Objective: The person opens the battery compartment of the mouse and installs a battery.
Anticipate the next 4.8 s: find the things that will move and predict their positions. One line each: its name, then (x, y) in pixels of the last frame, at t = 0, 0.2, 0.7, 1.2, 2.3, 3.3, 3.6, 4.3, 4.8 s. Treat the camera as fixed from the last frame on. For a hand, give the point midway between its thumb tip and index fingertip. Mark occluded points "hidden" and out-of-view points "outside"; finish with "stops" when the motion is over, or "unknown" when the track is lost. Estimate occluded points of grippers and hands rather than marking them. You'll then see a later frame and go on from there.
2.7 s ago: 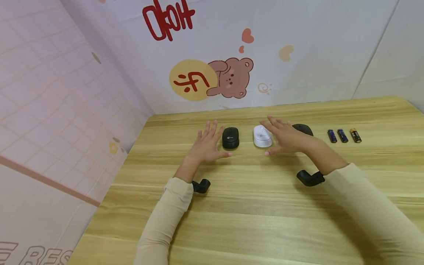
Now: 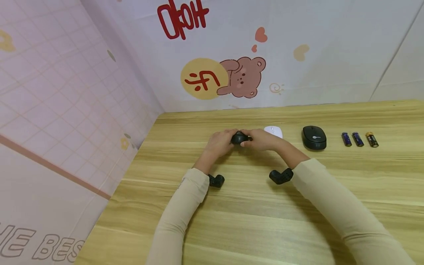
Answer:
black wireless mouse: (240, 138) (241, 137) (249, 139) (255, 141) (263, 146) stops
black battery cover: hidden hidden (250, 134) (257, 131) (265, 132) (265, 133) (266, 132) stops
left hand: (237, 138) (238, 139) (247, 141) (256, 137) (263, 139) (264, 140) (264, 141) (264, 144) (264, 145)
right hand: (241, 137) (244, 135) (251, 135) (261, 133) (264, 136) stops

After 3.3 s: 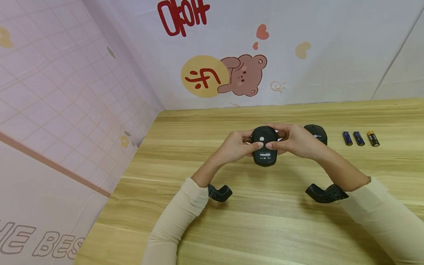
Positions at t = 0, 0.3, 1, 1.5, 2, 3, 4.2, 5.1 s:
black wireless mouse: (264, 146) (265, 147) (266, 147) (266, 147) (265, 149) (265, 149) (245, 148) (224, 137)
black battery cover: (266, 132) (267, 130) (267, 128) (268, 127) (267, 126) (267, 121) (262, 120) (243, 137)
left hand: (264, 139) (265, 140) (265, 143) (265, 144) (264, 144) (264, 141) (243, 142) (221, 132)
right hand: (267, 136) (266, 137) (266, 137) (266, 137) (267, 137) (266, 133) (263, 130) (246, 143)

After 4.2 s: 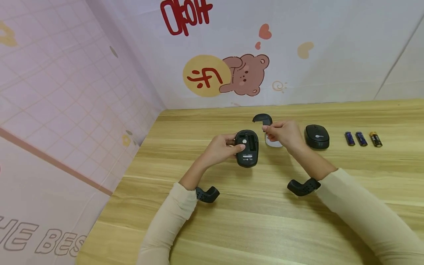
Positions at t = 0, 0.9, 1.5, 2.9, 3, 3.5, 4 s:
black wireless mouse: (246, 148) (226, 137) (227, 137) (234, 139) stops
black battery cover: (264, 120) (245, 137) (246, 143) stops
left hand: (245, 141) (223, 131) (225, 132) (231, 133) stops
right hand: (265, 130) (248, 143) (249, 151) (260, 145) (264, 141) (300, 121) (338, 128)

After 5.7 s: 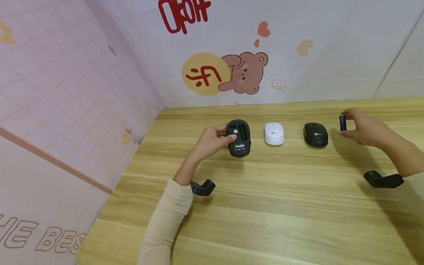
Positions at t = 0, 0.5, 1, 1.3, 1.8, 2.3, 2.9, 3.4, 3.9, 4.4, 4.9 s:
black wireless mouse: (239, 138) (240, 138) (241, 138) (241, 138) (244, 140) (247, 140) (251, 143) (254, 145) (255, 145) stops
blue AA battery: (343, 123) (328, 122) (314, 126) (309, 127) (302, 130) (285, 129) (271, 127) (263, 127) (263, 128) (261, 134) (263, 138)
left hand: (237, 132) (238, 132) (239, 133) (239, 133) (241, 132) (246, 134) (250, 136) (253, 138) stops
right hand: (344, 123) (329, 121) (315, 127) (310, 128) (303, 131) (286, 128) (273, 125) (267, 125) (265, 126) (263, 129) (263, 129)

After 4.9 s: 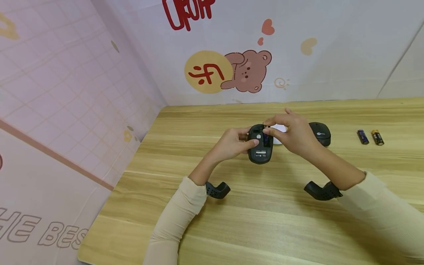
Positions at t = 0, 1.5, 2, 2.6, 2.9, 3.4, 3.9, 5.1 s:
black wireless mouse: (260, 144) (261, 143) (259, 143) (260, 143) (260, 143) (259, 144) (252, 144) (229, 135)
blue AA battery: (267, 137) (266, 138) (265, 138) (266, 138) (266, 138) (266, 139) (259, 139) (233, 130)
left hand: (259, 136) (259, 135) (258, 135) (259, 135) (259, 135) (258, 136) (251, 136) (225, 128)
right hand: (267, 128) (266, 133) (265, 133) (266, 134) (266, 134) (265, 133) (277, 124) (290, 132)

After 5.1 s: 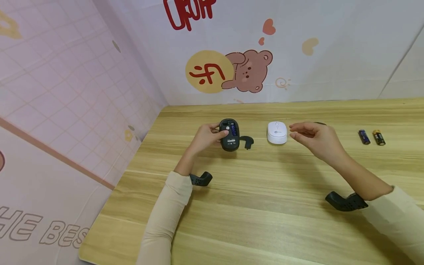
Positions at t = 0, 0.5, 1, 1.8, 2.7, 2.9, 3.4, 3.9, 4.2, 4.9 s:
left hand: (226, 128) (225, 128) (227, 131) (223, 134) (238, 125) (251, 127) (274, 134) (274, 135) (272, 133) (272, 127)
right hand: (291, 132) (292, 133) (291, 133) (291, 134) (287, 131) (282, 131) (278, 134) (281, 135) (282, 134) (281, 127)

